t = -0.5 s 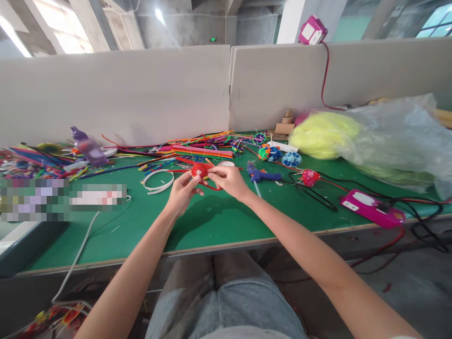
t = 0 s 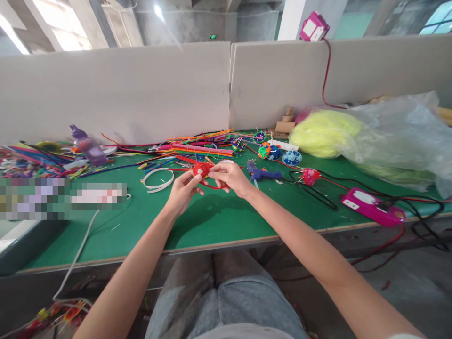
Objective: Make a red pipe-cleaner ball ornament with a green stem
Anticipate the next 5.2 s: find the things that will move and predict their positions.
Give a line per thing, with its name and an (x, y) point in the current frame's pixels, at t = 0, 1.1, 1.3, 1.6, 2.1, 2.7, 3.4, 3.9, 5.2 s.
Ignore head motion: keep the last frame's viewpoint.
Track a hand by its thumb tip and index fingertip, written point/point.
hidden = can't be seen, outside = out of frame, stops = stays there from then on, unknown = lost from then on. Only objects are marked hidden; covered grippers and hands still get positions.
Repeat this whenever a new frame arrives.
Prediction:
left hand: (202, 176)/(204, 174) (202, 176)/(205, 175) (203, 176)/(205, 176) (204, 177)/(206, 176) (203, 177)/(206, 176) (205, 177)/(208, 176) (202, 177)/(203, 174) (197, 174)/(200, 176) (195, 172)/(194, 173)

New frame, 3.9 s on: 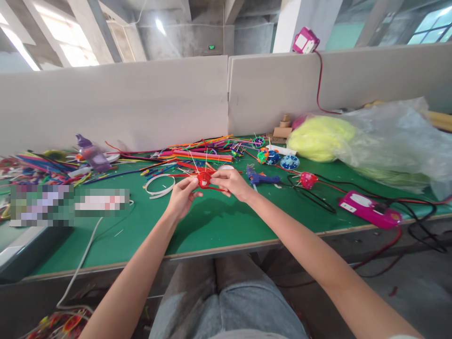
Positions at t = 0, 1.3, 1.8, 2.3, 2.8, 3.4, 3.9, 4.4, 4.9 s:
right hand: (210, 181)/(210, 182) (209, 181)/(209, 184) (211, 179)/(210, 181) (212, 179)/(211, 180) (207, 186)/(206, 169) (209, 188)/(205, 175) (209, 187)/(205, 174) (210, 186)/(202, 172) (211, 186)/(202, 172)

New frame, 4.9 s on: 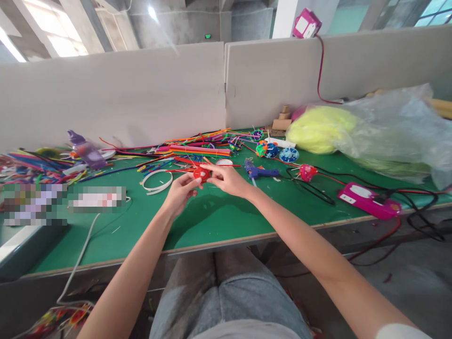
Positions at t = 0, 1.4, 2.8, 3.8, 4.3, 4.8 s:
right hand: (208, 180)/(198, 167) (211, 172)/(211, 174) (212, 171)/(212, 173) (212, 172)/(212, 174) (210, 174)/(211, 176) (211, 173)/(215, 176)

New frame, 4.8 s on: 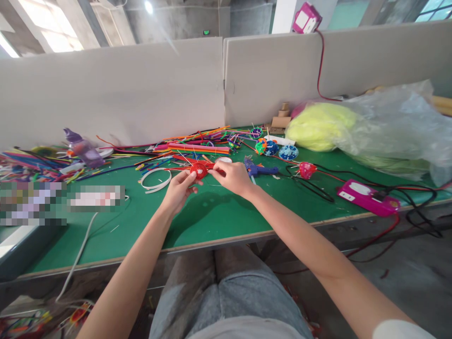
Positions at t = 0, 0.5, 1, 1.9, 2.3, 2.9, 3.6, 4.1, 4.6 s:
left hand: (198, 173)/(199, 176) (198, 173)/(200, 175) (198, 173)/(198, 174) (196, 172)/(201, 172) (195, 170)/(202, 171) (196, 171)/(203, 173) (200, 177)/(201, 177) (202, 179)/(201, 178) (203, 182)/(201, 179)
right hand: (210, 171)/(214, 174) (210, 170)/(214, 174) (210, 169)/(213, 172) (210, 169)/(213, 172) (210, 168)/(213, 172) (208, 168)/(214, 163) (209, 172)/(211, 173) stops

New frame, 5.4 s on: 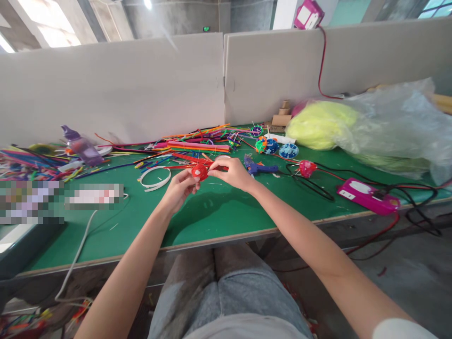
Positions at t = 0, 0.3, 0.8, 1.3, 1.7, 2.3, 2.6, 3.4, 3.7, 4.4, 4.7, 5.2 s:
left hand: (201, 179)/(199, 178) (201, 179)/(198, 178) (201, 179)/(199, 178) (202, 181)/(200, 177) (203, 179)/(200, 177) (197, 173)/(197, 166) (200, 176)/(197, 166) (198, 176)/(196, 167) (199, 177)/(197, 166) (198, 178)/(196, 168) (198, 177)/(197, 169) (189, 167)/(184, 166)

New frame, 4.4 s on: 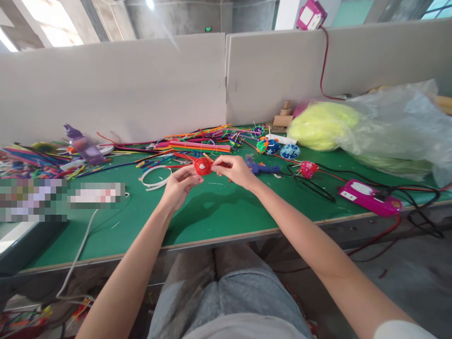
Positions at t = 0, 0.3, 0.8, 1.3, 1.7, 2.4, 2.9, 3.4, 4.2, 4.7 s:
left hand: (200, 177)/(198, 167) (200, 176)/(198, 169) (190, 167)/(186, 166) (199, 172)/(203, 172) (198, 173)/(200, 171) (198, 172)/(200, 173) (204, 176)/(205, 175) stops
right hand: (210, 168)/(213, 170) (209, 169)/(212, 171) (209, 168)/(213, 171) (205, 172)/(209, 174) (205, 174)/(203, 162) (205, 175)/(200, 155) (206, 179)/(200, 161) (208, 176)/(197, 164) stops

